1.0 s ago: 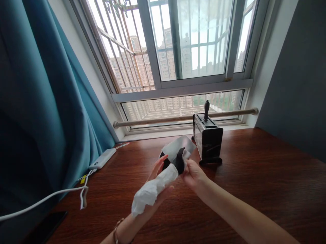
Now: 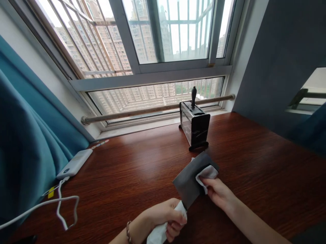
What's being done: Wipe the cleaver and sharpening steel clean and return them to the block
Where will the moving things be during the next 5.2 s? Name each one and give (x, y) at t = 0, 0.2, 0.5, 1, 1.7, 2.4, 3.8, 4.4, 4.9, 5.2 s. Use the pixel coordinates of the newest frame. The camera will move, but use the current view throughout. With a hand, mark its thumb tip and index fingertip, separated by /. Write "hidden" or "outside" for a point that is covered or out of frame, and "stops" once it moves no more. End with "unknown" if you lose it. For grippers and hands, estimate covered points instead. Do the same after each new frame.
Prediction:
cleaver with white-wrapped handle: (187, 190) (186, 186) (186, 184) (189, 191) (184, 197) (185, 199) (188, 199) stops
white and black wiping cloth: (207, 174) (211, 169) (216, 162) (234, 155) (203, 201) (187, 193) (226, 181) (226, 183) (210, 199) (196, 209)
left hand: (184, 225)/(178, 218) (182, 226)/(176, 217) (181, 225)/(173, 217) (180, 226)/(177, 221) (183, 232)/(177, 226) (183, 230)/(181, 223) (183, 226)/(179, 226) (183, 226)/(181, 226) (183, 227)/(181, 227) (184, 226)/(183, 221)

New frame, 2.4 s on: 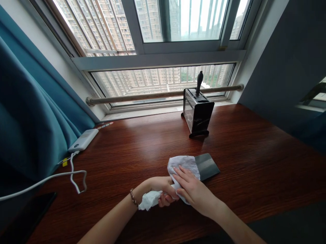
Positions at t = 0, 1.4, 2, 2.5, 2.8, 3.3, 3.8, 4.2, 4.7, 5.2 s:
white and black wiping cloth: (183, 173) (221, 166) (221, 168) (203, 179) (190, 186) (218, 182) (203, 179) (191, 176) (219, 167) (196, 173)
right hand: (178, 191)/(171, 175) (212, 174)/(208, 164) (212, 174)/(208, 166) (199, 187)/(191, 173) (190, 197)/(180, 182) (215, 182)/(208, 171) (202, 185)/(190, 175) (193, 182)/(181, 171) (216, 169)/(208, 160) (192, 179)/(183, 168)

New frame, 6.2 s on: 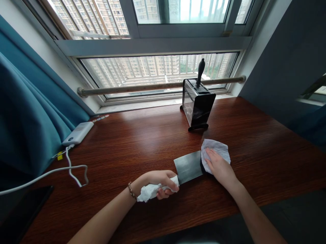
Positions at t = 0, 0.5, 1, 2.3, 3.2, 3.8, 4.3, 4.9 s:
white and black wiping cloth: (215, 155) (190, 175) (214, 158) (235, 175) (184, 165) (205, 155) (222, 155) (211, 171)
left hand: (177, 192)/(171, 189) (177, 192)/(173, 189) (174, 193)/(173, 191) (163, 165)/(166, 165) stops
right hand: (207, 159)/(205, 150) (185, 185)/(178, 177) (212, 170)/(202, 165) (236, 164)/(231, 158) (177, 176)/(169, 164) (195, 159)/(190, 153) (212, 156)/(208, 148) (204, 175)/(196, 162)

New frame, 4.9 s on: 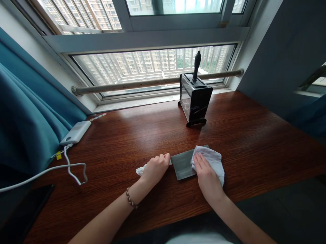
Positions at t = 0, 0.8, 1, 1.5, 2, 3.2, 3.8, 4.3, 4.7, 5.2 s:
white and black wiping cloth: (209, 164) (211, 156) (218, 157) (200, 161) (209, 156) (206, 168) (226, 172) (193, 174) (220, 169) (227, 168)
right hand: (202, 168)/(194, 156) (206, 162)/(197, 154) (211, 160)/(202, 151) (195, 171)/(183, 160) (203, 161)/(193, 152) (201, 176)/(190, 165) (216, 176)/(206, 163) (191, 188)/(176, 178) (214, 179)/(202, 167) (220, 174)/(210, 163)

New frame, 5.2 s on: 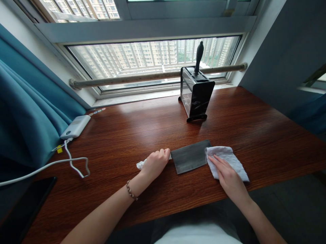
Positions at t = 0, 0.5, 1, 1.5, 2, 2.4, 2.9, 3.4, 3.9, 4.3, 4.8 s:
white and black wiping cloth: (227, 163) (229, 163) (232, 164) (228, 166) (191, 171) (200, 167) (225, 162) (228, 163) (196, 158) (206, 151) (223, 148)
right hand: (219, 168)/(209, 158) (220, 166)/(212, 156) (223, 166)/(216, 155) (220, 171)/(210, 158) (187, 184)/(172, 176) (193, 177)/(185, 163) (214, 166)/(210, 153) (217, 169)/(212, 156) (192, 169)/(180, 157) (199, 158)/(193, 147) (213, 152)/(210, 141)

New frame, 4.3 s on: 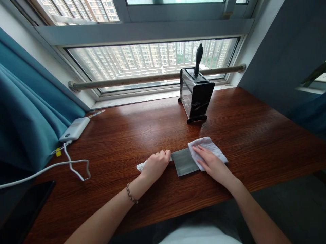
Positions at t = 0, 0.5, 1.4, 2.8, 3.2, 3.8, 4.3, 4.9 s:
white and black wiping cloth: (207, 152) (225, 149) (205, 163) (226, 165) (212, 168) (206, 166) (210, 162) (188, 157)
right hand: (200, 160)/(194, 148) (214, 153)/(211, 143) (198, 170)/(192, 165) (216, 166)/(210, 160) (203, 171)/(196, 164) (200, 172)/(191, 167) (201, 166)/(194, 159) (177, 162)/(170, 156)

